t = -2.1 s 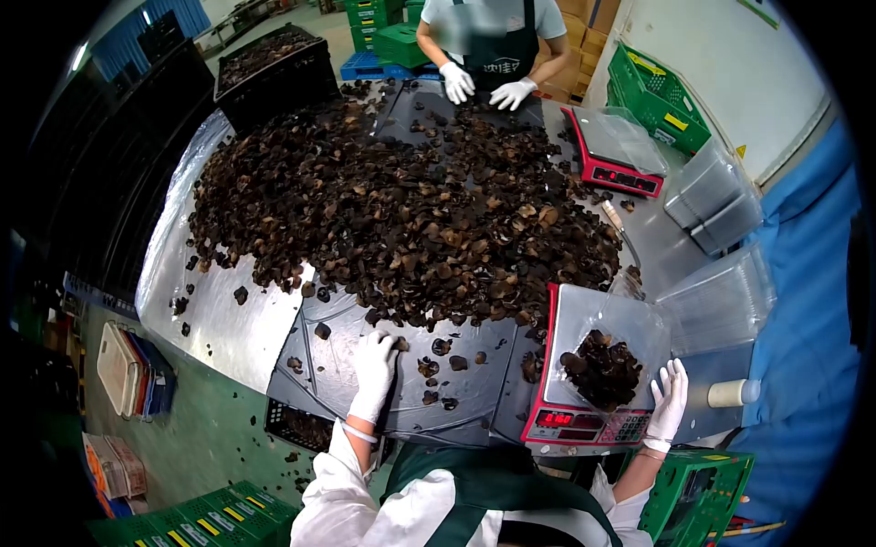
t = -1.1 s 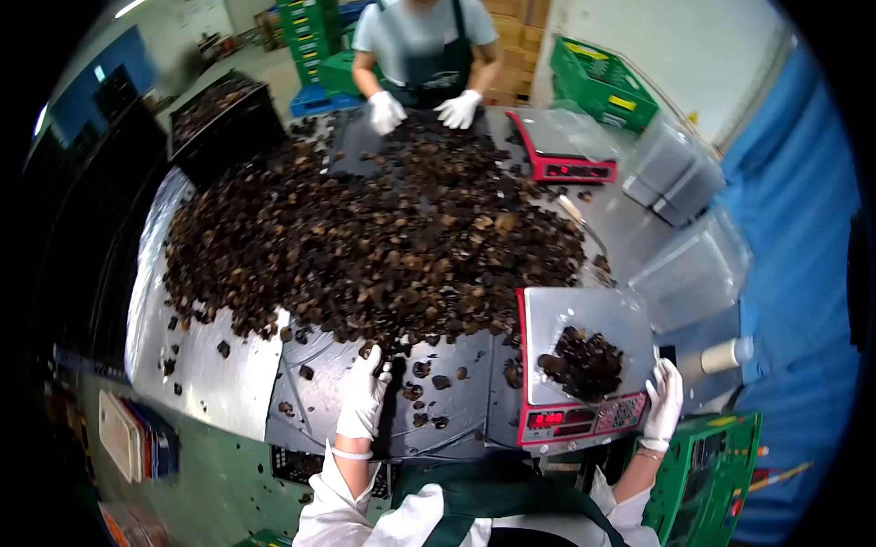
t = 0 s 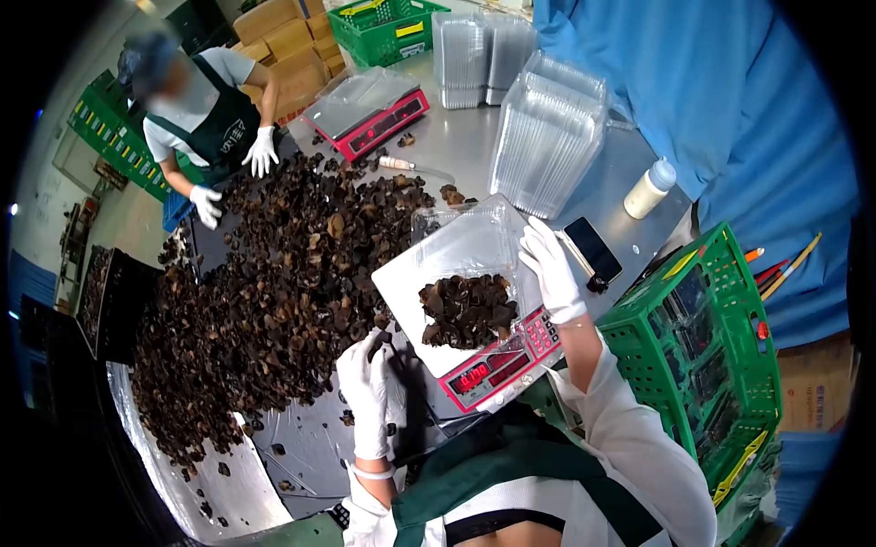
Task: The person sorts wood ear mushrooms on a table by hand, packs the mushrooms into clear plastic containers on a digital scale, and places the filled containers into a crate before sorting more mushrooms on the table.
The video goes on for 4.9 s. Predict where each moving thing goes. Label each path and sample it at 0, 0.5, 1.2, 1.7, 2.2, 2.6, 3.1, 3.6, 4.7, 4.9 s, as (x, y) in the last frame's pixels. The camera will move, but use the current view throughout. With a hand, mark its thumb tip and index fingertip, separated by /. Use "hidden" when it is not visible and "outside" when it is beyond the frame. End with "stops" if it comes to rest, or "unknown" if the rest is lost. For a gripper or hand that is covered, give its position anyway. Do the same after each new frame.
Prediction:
clear plastic clamshell container: (467, 290) (466, 287) (462, 288) (460, 283) (469, 316) (468, 337) (533, 379) (726, 341) hidden hidden
clear plastic clamshell container: hidden hidden hidden hidden hidden hidden hidden hidden (575, 48) (507, 219)
left hand: (380, 354)/(370, 339) (420, 340)/(416, 324) (438, 340)/(429, 334) (412, 346)/(412, 330) (428, 367)/(426, 356) (421, 374)/(419, 367) (483, 343)/(488, 332) (538, 339)/(541, 331) (372, 455)/(369, 445) (339, 460)/(337, 450)
right hand: (534, 240)/(530, 222) (513, 265)/(518, 238) (468, 328)/(471, 319) (519, 237)/(511, 219) (525, 331)/(523, 338) (516, 351)/(513, 332) (608, 388)/(619, 332) (749, 341)/(760, 339) (595, 102)/(608, 117) (523, 285)/(535, 278)

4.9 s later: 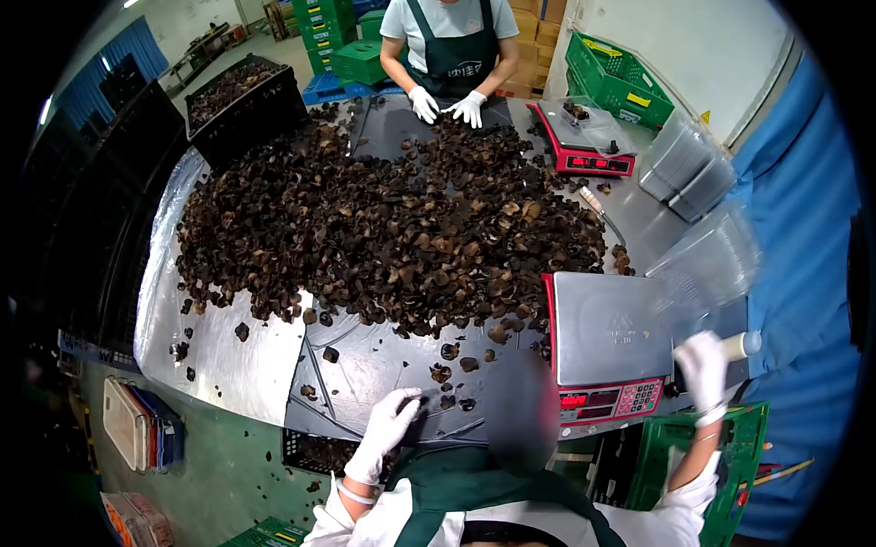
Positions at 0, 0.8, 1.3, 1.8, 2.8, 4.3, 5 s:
clear plastic clamshell container: (688, 304) (623, 329) stops
left hand: (417, 405)/(417, 395) (346, 282)/(318, 259) (389, 338)/(380, 315) (386, 386)/(373, 358) (393, 407)/(382, 377) (370, 405)/(362, 394) (412, 429)/(411, 399)
right hand: (678, 352)/(688, 352) (404, 281)/(412, 219) (404, 334)/(383, 302) (447, 375)/(443, 344) (473, 364)/(469, 337) (463, 404)/(463, 378) (449, 408)/(436, 393)

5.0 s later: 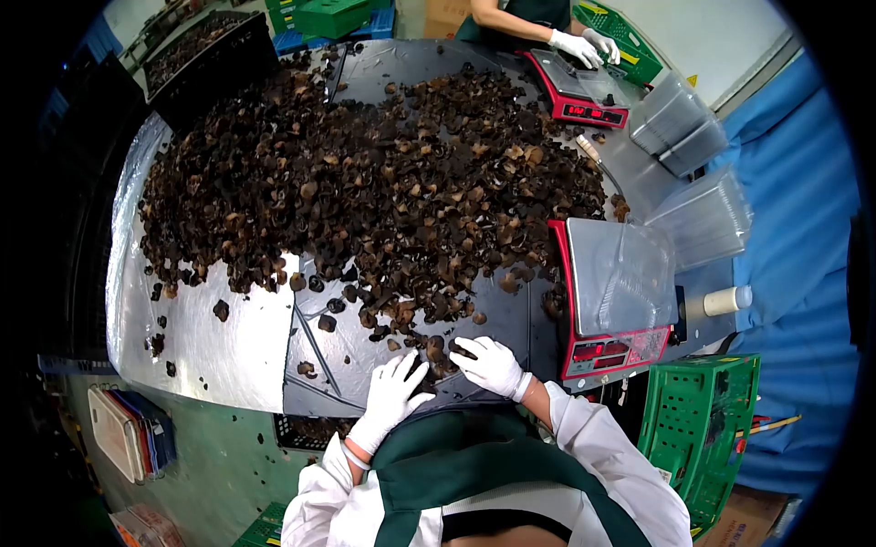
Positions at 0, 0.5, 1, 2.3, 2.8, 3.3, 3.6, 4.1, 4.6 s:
handful of wood ear mushrooms: hidden (414, 338) (589, 286) hidden hidden hidden hidden hidden hidden
handful of wood ear mushrooms: (441, 358) (499, 329) (631, 298) (634, 287) stops
left hand: (428, 397)/(425, 364) (407, 327)/(417, 316) (574, 262)/(596, 260) (453, 391)/(449, 393) (393, 367)/(384, 355) (386, 380)/(382, 368) (372, 349)/(364, 334) (400, 336)/(396, 322) (408, 359)/(408, 352)
right hand: (466, 369)/(452, 354) (520, 305)/(497, 294) (666, 285)/(649, 268) (612, 339)/(612, 326) (448, 328)/(434, 311) (428, 371)/(408, 362) (461, 336)/(443, 314) (461, 326)/(456, 295) (444, 339)/(438, 330)

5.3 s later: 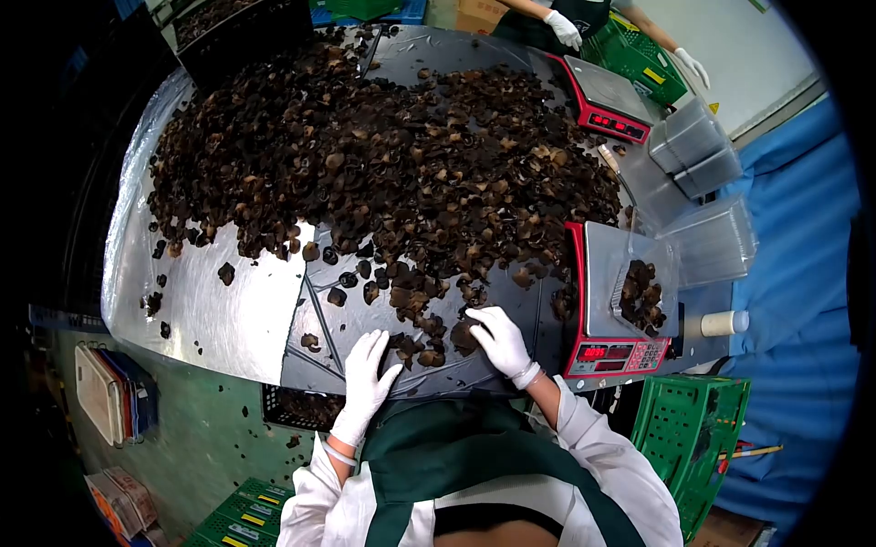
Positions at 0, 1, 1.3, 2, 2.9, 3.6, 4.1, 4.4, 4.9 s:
handful of wood ear mushrooms: hidden (438, 319) (521, 296) hidden hidden hidden hidden hidden hidden
handful of wood ear mushrooms: hidden (503, 313) (580, 313) hidden hidden hidden hidden hidden hidden
left hand: (399, 368)/(386, 336) (423, 306)/(433, 300) (507, 283)/(517, 281) (653, 277)/(642, 271) (431, 330)/(406, 313) (461, 344)/(455, 323) (418, 374)/(411, 362) (394, 371)/(391, 365) (423, 341)/(427, 336)
right hand: (472, 330)/(470, 311) (530, 289)/(497, 280) (606, 298)/(585, 279) (706, 317)/(705, 306) (675, 332)/(690, 305) (592, 353)/(603, 325) (483, 351)/(489, 317) (483, 332)/(474, 327) (468, 317)/(455, 310)

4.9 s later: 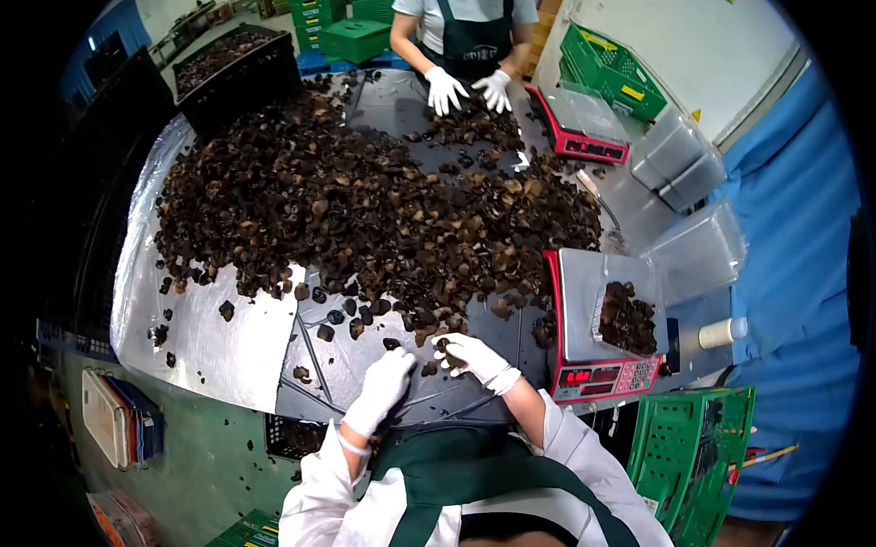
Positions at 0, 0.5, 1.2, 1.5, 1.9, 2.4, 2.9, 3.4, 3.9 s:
clear plastic clamshell container: (630, 306) (630, 306) (630, 306) (630, 306) (630, 306) (630, 306) (630, 306) (638, 302) (625, 326)
left hand: (405, 373)/(409, 368) (381, 377)/(377, 359) (429, 349)/(432, 335) (458, 348)/(458, 338) (478, 371)/(478, 360) (449, 379)/(447, 381) (491, 368)/(488, 356) (596, 327)/(590, 312) (595, 344)/(592, 338)
right hand: (446, 348)/(435, 342) (435, 364)/(432, 360) (640, 313)/(643, 304) (670, 315)/(672, 308) (676, 330)/(679, 322) (670, 325)/(673, 316) (654, 307)/(658, 297) (680, 289)/(677, 279) (648, 357)/(642, 362)

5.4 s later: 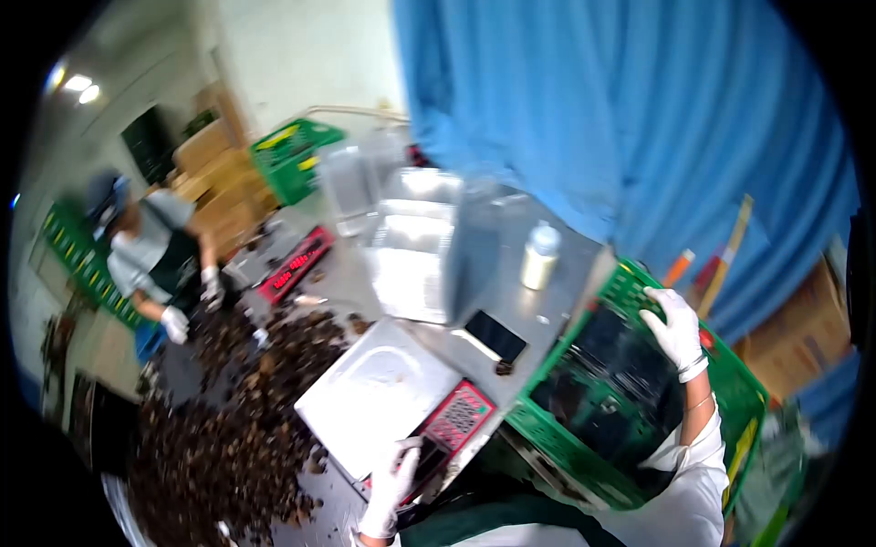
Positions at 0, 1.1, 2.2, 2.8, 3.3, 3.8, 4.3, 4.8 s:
clear plastic clamshell container: hidden (415, 170) (376, 391) stops
large pile of wood ear mushrooms: (226, 431) (226, 431) (226, 431) (226, 431) (226, 431) (226, 431) (220, 487) (225, 475)
left hand: (416, 453)/(417, 444) outside (236, 510)/(221, 506) (247, 489)/(234, 476) (161, 537)/(153, 539) (138, 498)/(132, 498) (149, 488)/(148, 488) (171, 461)/(174, 464)
right hand: (643, 318)/(651, 296) (395, 285)/(387, 275) (267, 452)/(259, 418) (297, 462)/(284, 441) (249, 464)/(233, 435) (149, 446)/(137, 423) (150, 474)/(150, 456) (167, 451)/(176, 444)

